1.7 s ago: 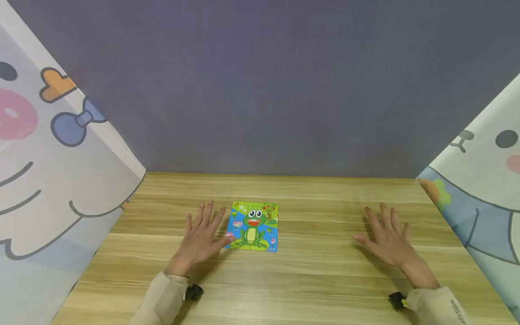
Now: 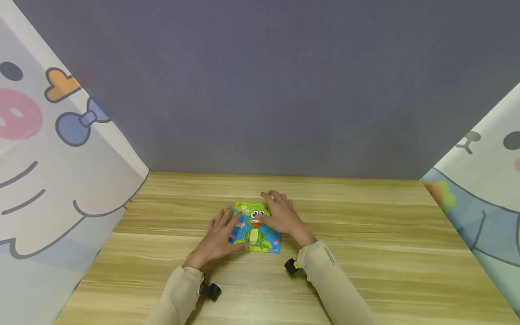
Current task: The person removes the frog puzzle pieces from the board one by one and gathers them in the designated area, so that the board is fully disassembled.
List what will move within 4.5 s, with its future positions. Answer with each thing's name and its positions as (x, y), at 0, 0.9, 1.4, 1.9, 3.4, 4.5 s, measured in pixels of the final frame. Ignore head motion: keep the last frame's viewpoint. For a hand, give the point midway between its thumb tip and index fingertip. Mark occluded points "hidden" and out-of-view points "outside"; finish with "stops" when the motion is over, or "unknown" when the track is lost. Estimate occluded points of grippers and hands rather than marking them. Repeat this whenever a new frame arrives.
green and blue corner puzzle piece: (244, 211) (244, 210) (243, 210) (243, 210) (264, 206) (299, 205)
right hand: (256, 207) (242, 212) (242, 213) (242, 212) (267, 203) (305, 199)

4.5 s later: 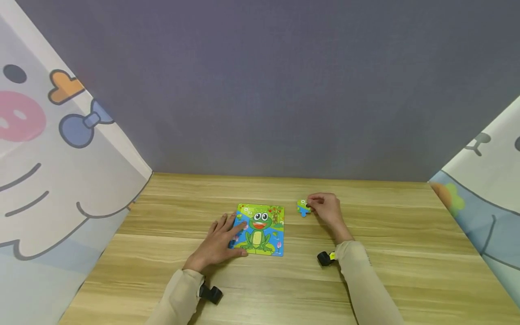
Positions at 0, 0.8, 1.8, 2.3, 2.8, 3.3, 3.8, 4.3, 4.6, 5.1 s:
right hand: (309, 201) (307, 201) (277, 205) (253, 216) (250, 219) (248, 219) (250, 215) (259, 213) (260, 211) (268, 206)

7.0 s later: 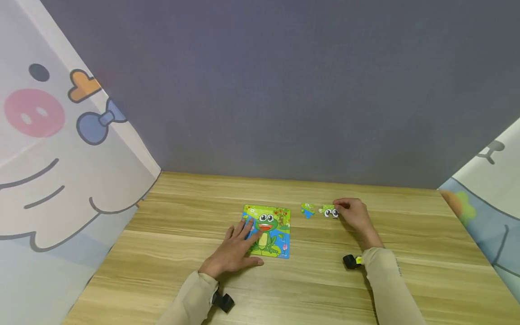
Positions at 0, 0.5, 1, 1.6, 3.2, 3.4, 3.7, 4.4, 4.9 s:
green corner puzzle piece with red flowers: (281, 218) (281, 218) (281, 218) (281, 218) (280, 217) (280, 217) (280, 215) (283, 213) (318, 206)
right hand: (337, 207) (336, 206) (336, 204) (304, 206) (273, 226) (273, 226) (274, 218) (288, 208) (324, 201)

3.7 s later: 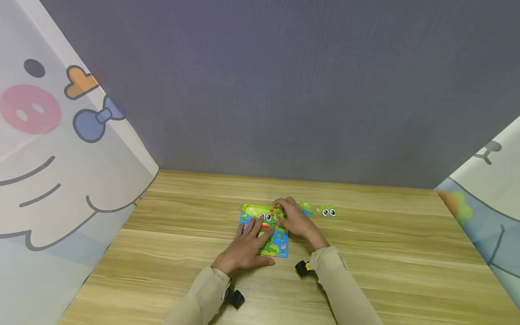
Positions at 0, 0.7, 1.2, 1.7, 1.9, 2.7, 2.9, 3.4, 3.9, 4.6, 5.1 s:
green corner puzzle piece with red flowers: (279, 214) (282, 212) (317, 206) (340, 209) (345, 210) (350, 213) stops
right hand: (273, 218) (286, 207) (323, 200) (348, 203) (352, 206) (358, 209) (359, 208) (344, 203) (312, 204) (265, 216) (253, 223)

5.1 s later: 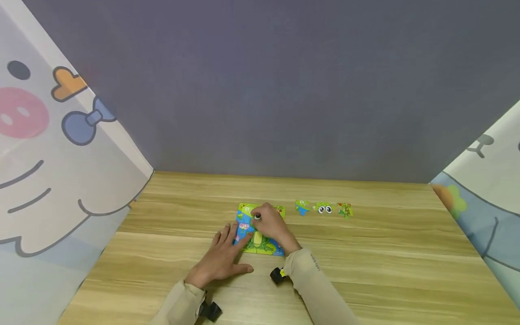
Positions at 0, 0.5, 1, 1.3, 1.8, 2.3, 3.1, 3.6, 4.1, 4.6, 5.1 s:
blue puzzle piece with pink lotus: (244, 227) (244, 226) (244, 225) (244, 224) (245, 222) (259, 215) (294, 218) (302, 224) stops
right hand: (248, 222) (245, 227) (244, 225) (246, 223) (248, 219) (263, 212) (302, 215) (309, 222) (308, 223) (308, 222) (300, 217)

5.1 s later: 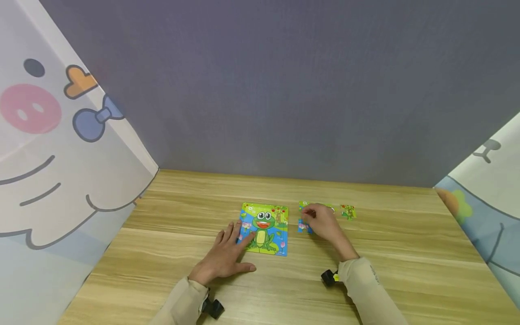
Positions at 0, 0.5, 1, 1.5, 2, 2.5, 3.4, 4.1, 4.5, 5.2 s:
frog mouth puzzle piece: (262, 227) (262, 227) (262, 227) (263, 227) (262, 225) (262, 226) (263, 225) (286, 219) (312, 222) (330, 228)
right hand: (303, 218) (274, 217) (262, 226) (261, 225) (261, 221) (262, 222) (262, 219) (288, 211) (315, 212) (334, 221)

